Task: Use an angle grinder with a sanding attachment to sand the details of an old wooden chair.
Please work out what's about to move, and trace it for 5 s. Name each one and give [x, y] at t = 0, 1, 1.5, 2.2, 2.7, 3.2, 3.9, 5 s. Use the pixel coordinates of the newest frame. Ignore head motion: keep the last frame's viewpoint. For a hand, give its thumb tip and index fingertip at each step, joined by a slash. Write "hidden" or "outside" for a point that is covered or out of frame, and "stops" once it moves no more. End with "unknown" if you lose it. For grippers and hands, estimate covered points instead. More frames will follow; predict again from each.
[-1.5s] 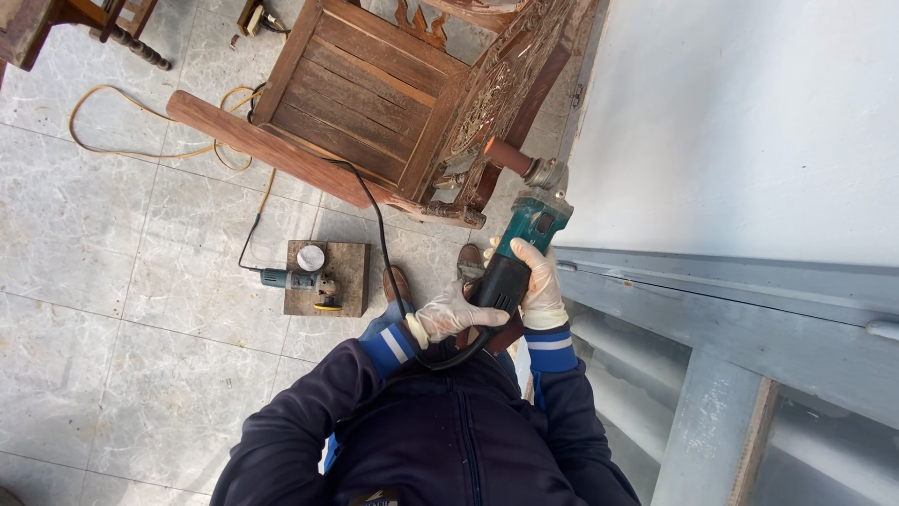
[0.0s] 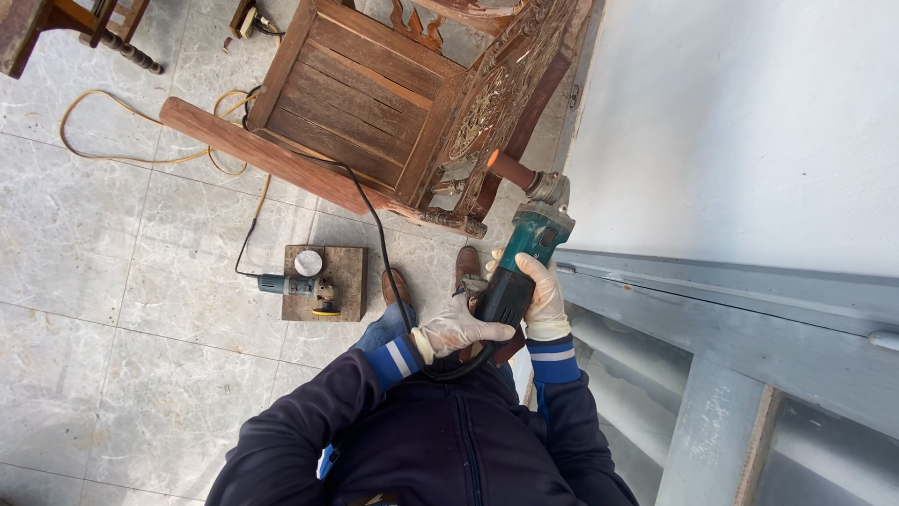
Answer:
teal angle grinder with sanding drum: [528, 246] [532, 189] [530, 169] [524, 233] [517, 227] [512, 227] [521, 225] [560, 183]
left hand: [510, 332]/[501, 300] [514, 264]/[508, 261] [510, 248]/[501, 248] [503, 309]/[481, 297] [501, 305]/[492, 286] [494, 305]/[493, 288] [503, 303]/[479, 287] [539, 265]/[529, 262]
right hand: [522, 256]/[515, 241] [529, 189]/[518, 182] [526, 168]/[515, 166] [518, 234]/[511, 221] [511, 231]/[502, 220] [506, 232]/[501, 219] [519, 230]/[504, 223] [562, 186]/[535, 185]

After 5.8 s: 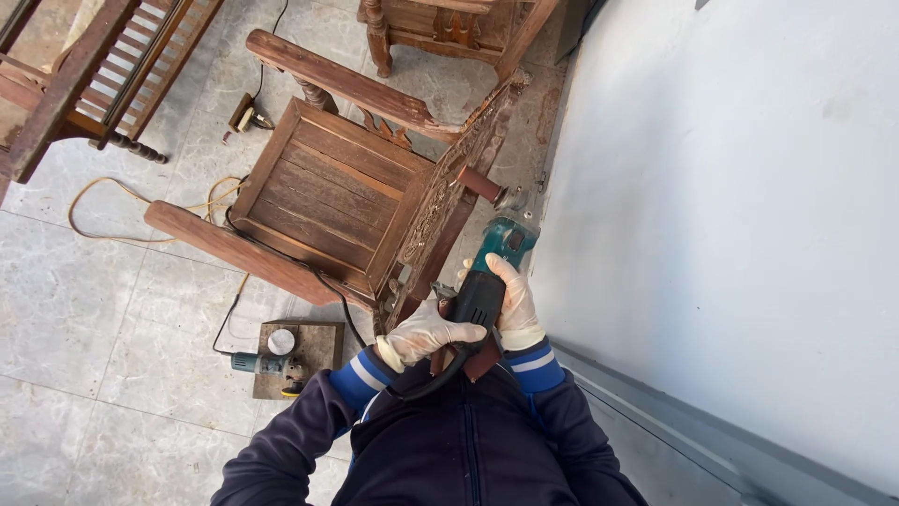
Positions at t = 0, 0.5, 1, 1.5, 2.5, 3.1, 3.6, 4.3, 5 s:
teal angle grinder with sanding drum: [496, 257] [504, 230] [507, 216] [499, 246] [505, 219] [496, 240] [491, 230] [487, 235] [487, 244]
left hand: [482, 327]/[461, 296] [489, 302]/[464, 266] [491, 290]/[464, 260] [486, 322]/[452, 282] [491, 286]/[472, 266] [488, 316]/[473, 293] [483, 306]/[461, 266] [481, 306]/[456, 271] [477, 320]/[455, 282]
right hand: [495, 256]/[475, 258] [502, 230]/[481, 235] [506, 216]/[485, 223] [497, 247]/[477, 252] [502, 218]/[482, 226] [495, 240]/[473, 248] [490, 232]/[468, 240] [485, 234]/[465, 241] [484, 244]/[463, 250]

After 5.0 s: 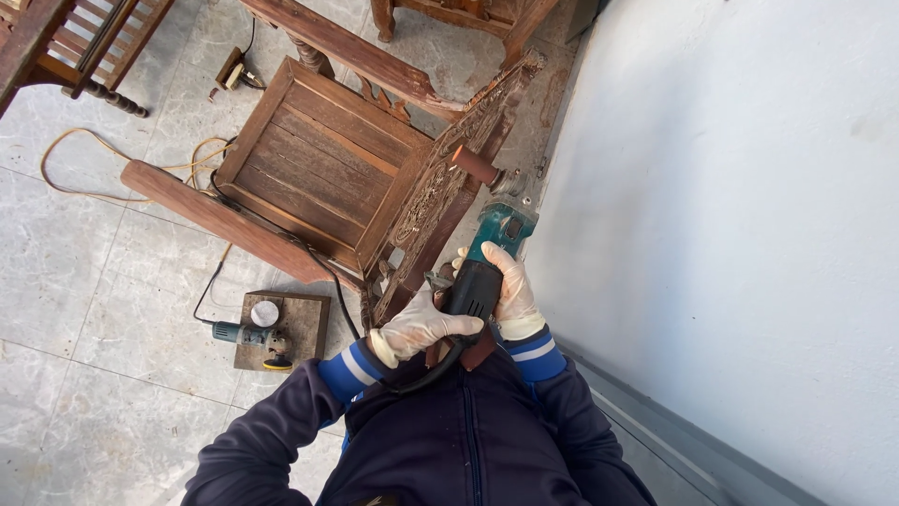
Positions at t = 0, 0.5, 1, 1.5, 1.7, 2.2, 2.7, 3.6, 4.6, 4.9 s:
teal angle grinder with sanding drum: [492, 245] [504, 217] [497, 229] [509, 212] [497, 227] [490, 243] [492, 245] [495, 253] [491, 250] [496, 222]
left hand: [478, 324]/[455, 280] [485, 291]/[477, 275] [483, 307]/[471, 274] [489, 286]/[480, 271] [482, 306]/[467, 277] [480, 322]/[461, 285] [480, 328]/[461, 283] [482, 340]/[469, 312] [480, 337]/[459, 313] [483, 297]/[471, 267]
right hand: [489, 245]/[467, 249] [501, 219]/[478, 225] [495, 231]/[472, 236] [506, 213]/[484, 217] [495, 227]/[471, 234] [488, 243]/[464, 251] [490, 247]/[466, 254] [494, 256]/[466, 265] [490, 255]/[462, 264] [494, 225]/[469, 234]

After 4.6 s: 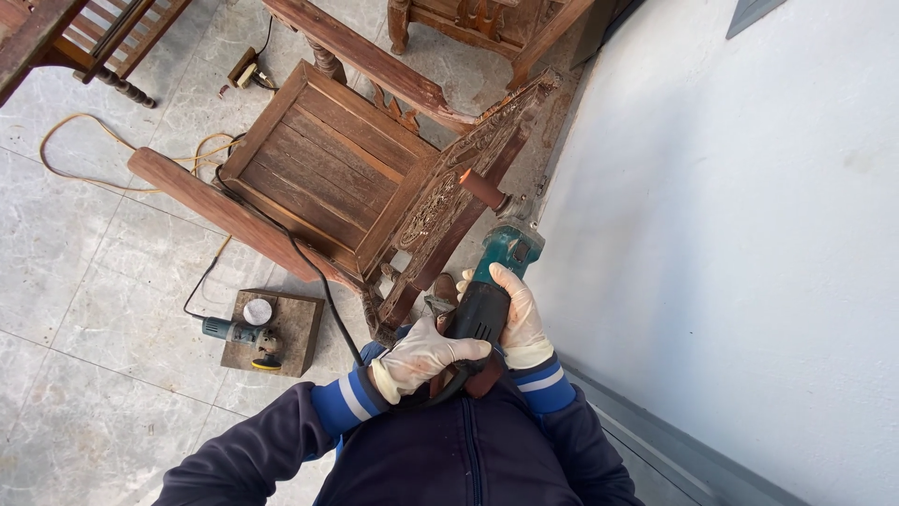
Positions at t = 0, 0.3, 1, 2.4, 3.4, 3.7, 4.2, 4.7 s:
teal angle grinder with sanding drum: [500, 263] [506, 236] [500, 245] [523, 182] [514, 175] [508, 188] [518, 197] [532, 182]
left hand: [485, 347]/[464, 322] [490, 308]/[478, 278] [484, 320]/[464, 281] [508, 245]/[502, 237] [503, 236]/[492, 236] [496, 252]/[491, 255] [500, 257]/[496, 254] [513, 257]/[503, 241]
right hand: [498, 268]/[470, 274] [504, 239]/[479, 246] [497, 245]/[471, 252] [523, 177]/[503, 184] [517, 173]/[498, 179] [509, 184]/[492, 190] [518, 197]/[496, 203] [533, 185]/[505, 190]

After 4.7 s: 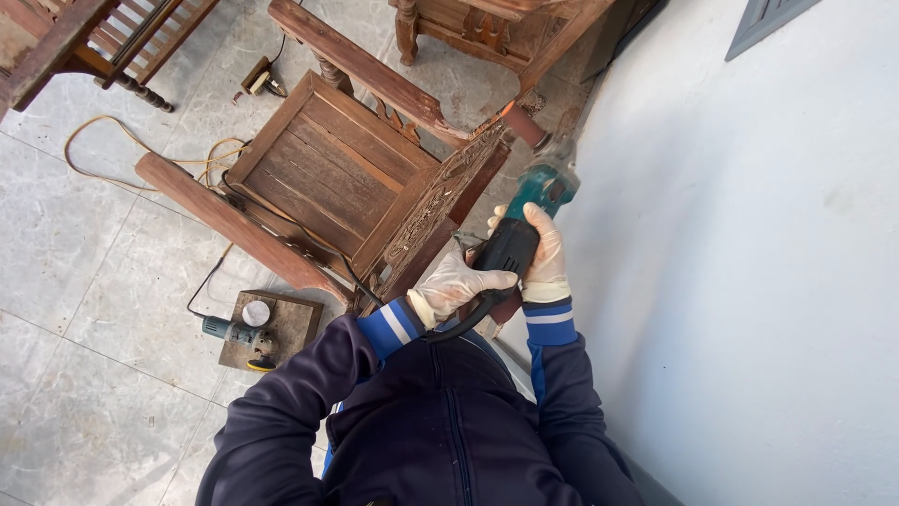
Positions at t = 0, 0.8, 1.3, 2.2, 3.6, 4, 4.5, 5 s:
teal angle grinder with sanding drum: [531, 205] [508, 216] [507, 221] [509, 210] stops
left hand: [509, 281]/[500, 262] [491, 283]/[478, 262] [490, 289]/[479, 262] [490, 278]/[485, 260] [493, 274]/[482, 260] [497, 266]/[485, 259] [495, 276]/[485, 260] [497, 272]/[481, 250]
right hand: [532, 209]/[505, 211] [507, 217]/[484, 221] [507, 223]/[485, 227] [507, 211]/[486, 216] stops

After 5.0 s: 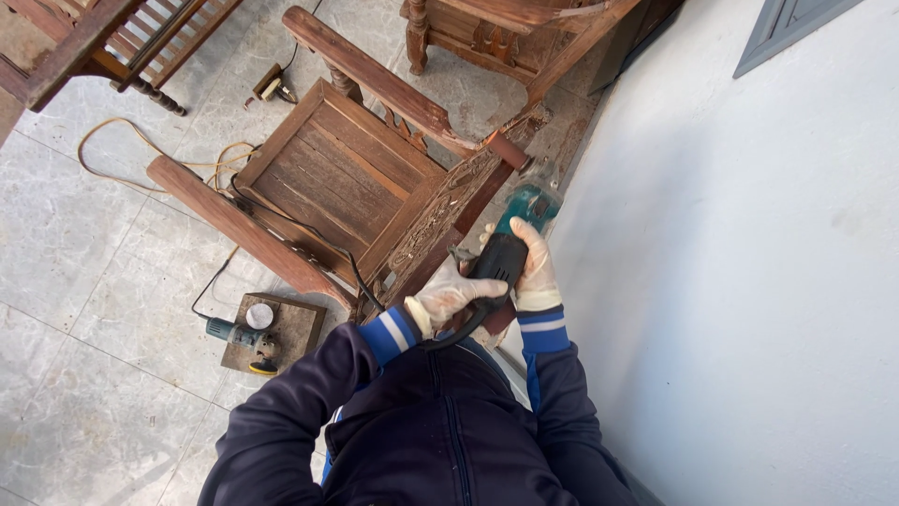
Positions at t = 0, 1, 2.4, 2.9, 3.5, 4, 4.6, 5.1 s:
teal angle grinder with sanding drum: [518, 222] [493, 272] [500, 280] [520, 224] [495, 267] [520, 211] [496, 267] [501, 262]
left hand: [502, 284]/[486, 261] [473, 349]/[456, 312] [483, 361]/[481, 335] [499, 290]/[494, 274] [475, 342]/[438, 300] [498, 281]/[487, 265] [473, 344]/[466, 311] [481, 336]/[465, 304]
right hand: [517, 220]/[496, 224] [489, 275]/[464, 280] [499, 282]/[472, 286] [520, 223]/[499, 227] [493, 270]/[471, 272] [519, 213]/[498, 214] [493, 267]/[467, 272] [498, 264]/[474, 269]

